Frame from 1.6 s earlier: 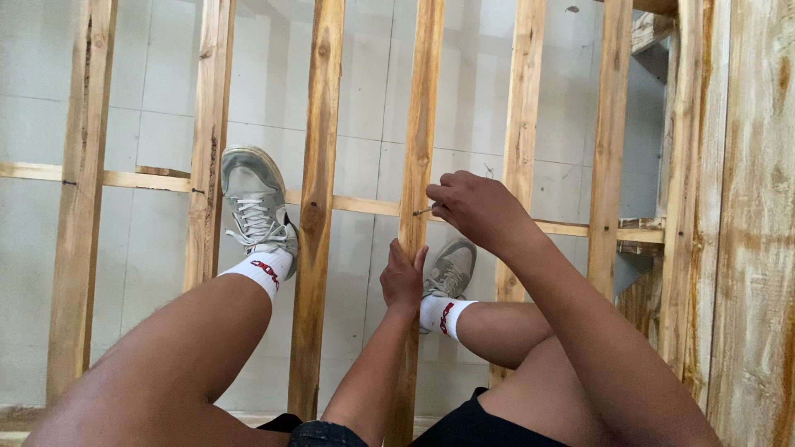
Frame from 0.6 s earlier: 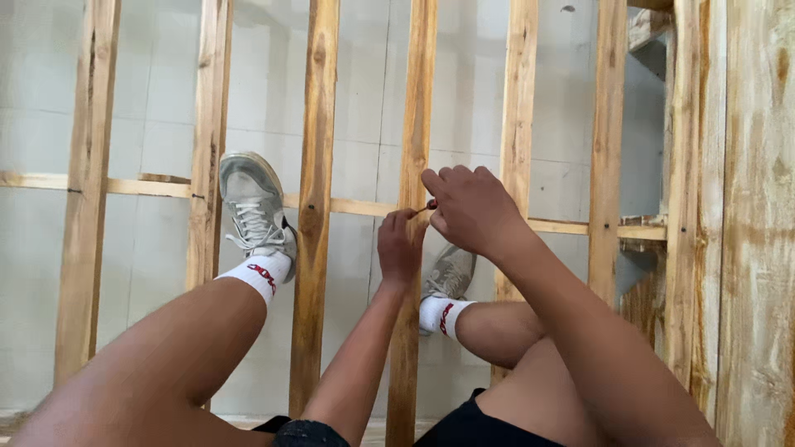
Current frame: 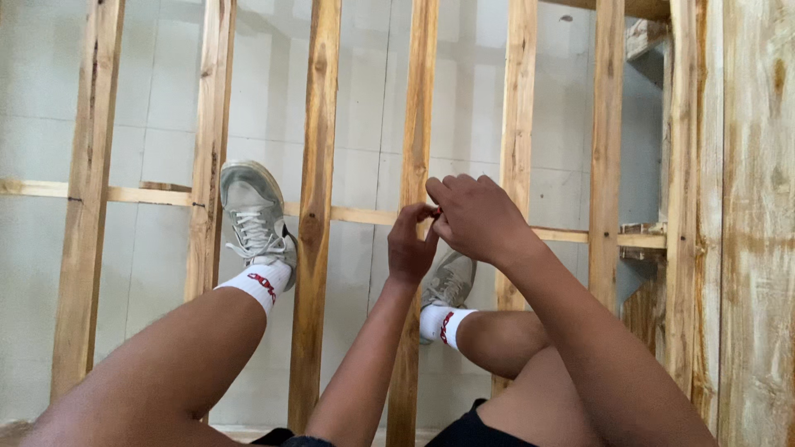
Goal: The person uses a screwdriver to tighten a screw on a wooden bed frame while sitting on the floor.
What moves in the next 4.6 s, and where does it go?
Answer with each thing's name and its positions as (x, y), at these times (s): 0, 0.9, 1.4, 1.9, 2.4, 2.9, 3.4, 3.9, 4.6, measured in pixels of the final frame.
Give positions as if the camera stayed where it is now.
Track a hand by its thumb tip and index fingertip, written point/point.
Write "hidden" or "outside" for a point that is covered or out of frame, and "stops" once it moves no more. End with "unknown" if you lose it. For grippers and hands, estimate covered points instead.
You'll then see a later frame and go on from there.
screwdriver with red and black handle: (436, 212) (433, 211) (432, 211) (430, 215) (418, 219) (431, 215) (422, 215) (433, 214) (440, 209)
left hand: (438, 216)/(433, 209) (434, 218)/(431, 208) (435, 218)/(433, 208) (427, 229)/(398, 211) (421, 254)/(392, 240) stops
right hand: (444, 212)/(439, 201) (441, 217)/(436, 204) (443, 217)/(437, 206) (445, 220)/(439, 213) (440, 223)/(441, 228) (457, 216)/(451, 217) (444, 223)/(441, 222) (436, 210)/(463, 220) (447, 201)/(466, 216)

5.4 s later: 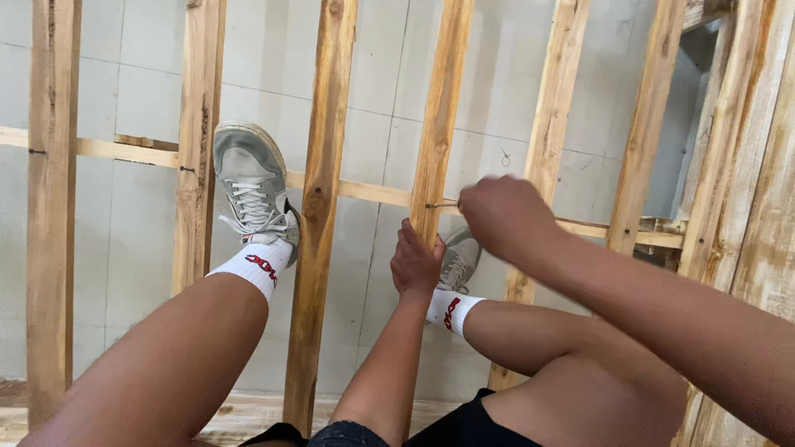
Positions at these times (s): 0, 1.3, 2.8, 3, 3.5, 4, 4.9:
screwdriver with red and black handle: (458, 204) (466, 201) (478, 204) (460, 210) (471, 227) (450, 222) (472, 205)
right hand: (486, 213)/(484, 219) (484, 203)/(492, 208) (487, 209)/(497, 193) (489, 224)/(482, 219) (505, 242)/(502, 235) (474, 234)/(475, 241) (477, 197)/(511, 214)

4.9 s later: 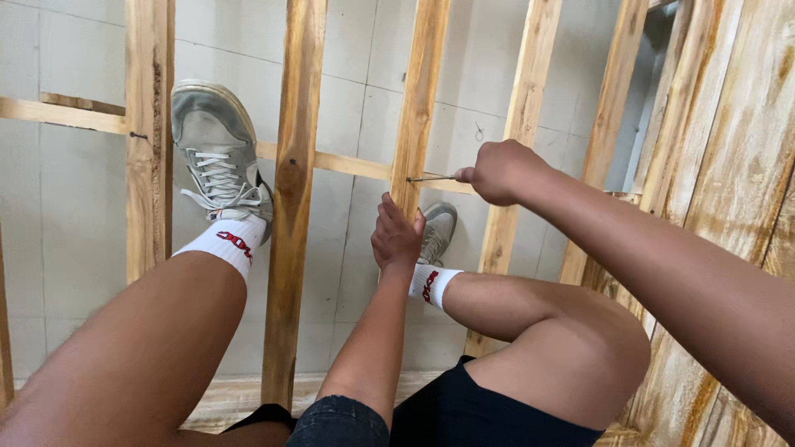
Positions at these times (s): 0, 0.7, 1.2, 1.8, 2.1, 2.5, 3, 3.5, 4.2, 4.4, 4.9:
screwdriver with red and black handle: (453, 178) (436, 190) (433, 186) (455, 179) (444, 177) (429, 184) (443, 179) (449, 174) (438, 178) (450, 178) (445, 175)
right hand: (459, 170)/(491, 187) (470, 193)/(473, 208) (460, 195)/(468, 210) (467, 171)/(498, 198) (462, 175)/(477, 188) (457, 182)/(462, 196) (472, 184)/(486, 198) (454, 172)/(478, 187) (462, 182)/(474, 196) (460, 176)/(482, 191) (445, 172)/(473, 173)

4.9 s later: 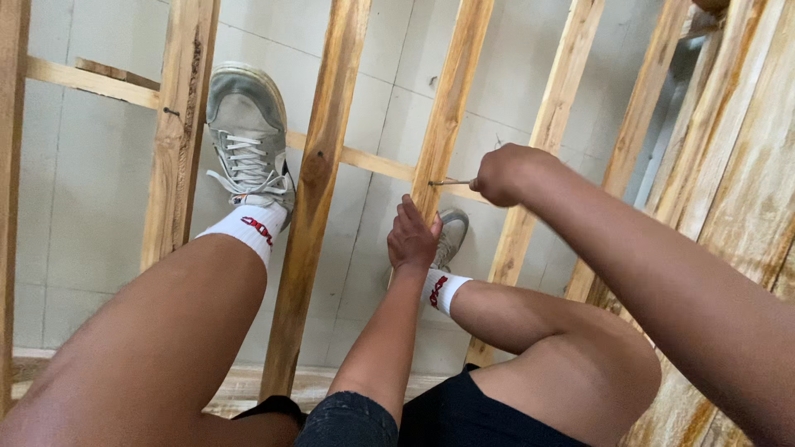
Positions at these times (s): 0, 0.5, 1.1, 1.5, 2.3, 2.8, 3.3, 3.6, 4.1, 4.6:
screwdriver with red and black handle: (470, 183) (449, 193) (469, 185) (481, 195) (453, 192) (465, 187) (465, 198) (461, 214) (468, 268) (456, 337)
left hand: (437, 215)/(406, 197) (436, 216)/(406, 197) (435, 215)/(405, 198) (436, 215)/(406, 198) (434, 215)/(403, 198) (431, 215)/(401, 198) (431, 214)/(401, 197) (434, 216)/(402, 192) (468, 168)/(472, 162) (487, 246)/(500, 233)
right hand: (470, 180)/(497, 184) (478, 200)/(482, 206) (483, 191)/(489, 196) (488, 193)/(509, 204) (487, 203)/(481, 218) (479, 181)/(489, 186) (485, 210)/(474, 201) (468, 234)/(465, 223) (475, 236)/(456, 228) (466, 315)/(455, 292)

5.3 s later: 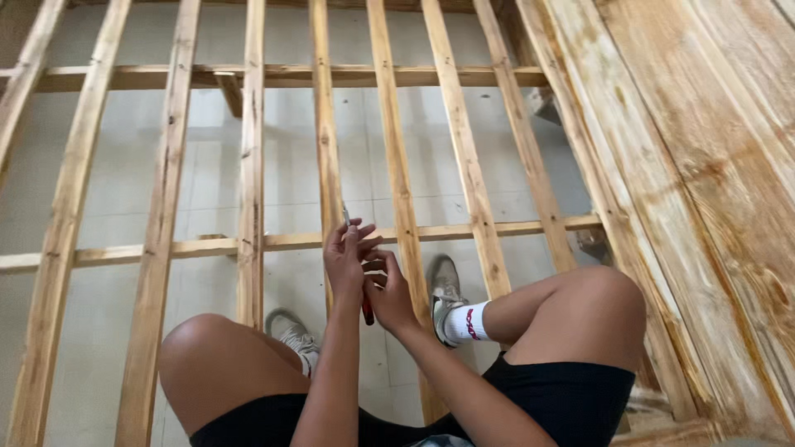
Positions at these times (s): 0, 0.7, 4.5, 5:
screwdriver with red and black handle: (361, 279) (411, 245) (345, 300) (353, 306)
left hand: (353, 227)/(358, 223) (394, 220)/(400, 209) (341, 263)/(351, 268) (348, 271)/(357, 275)
right hand: (367, 276)/(367, 257) (402, 274)/(408, 254) unknown

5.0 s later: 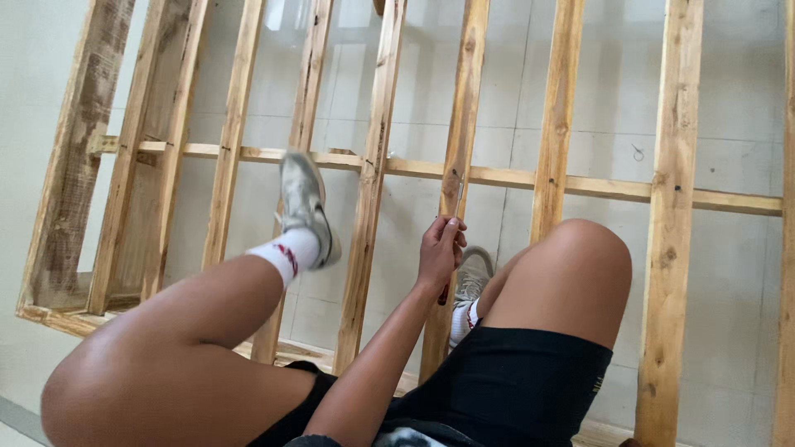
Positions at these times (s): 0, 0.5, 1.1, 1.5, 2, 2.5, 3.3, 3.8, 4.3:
screwdriver with red and black handle: (451, 261) (426, 264) (443, 256) (434, 247) (442, 220) (436, 139) (458, 124) (465, 123) (467, 118)
left hand: (454, 220)/(463, 228) (433, 226)/(440, 236) (451, 227)/(456, 242) (437, 231)/(445, 229) (441, 196)/(451, 191) (428, 122)/(438, 113) (456, 226)/(450, 230) (455, 227)/(448, 232) (431, 208)/(424, 196)

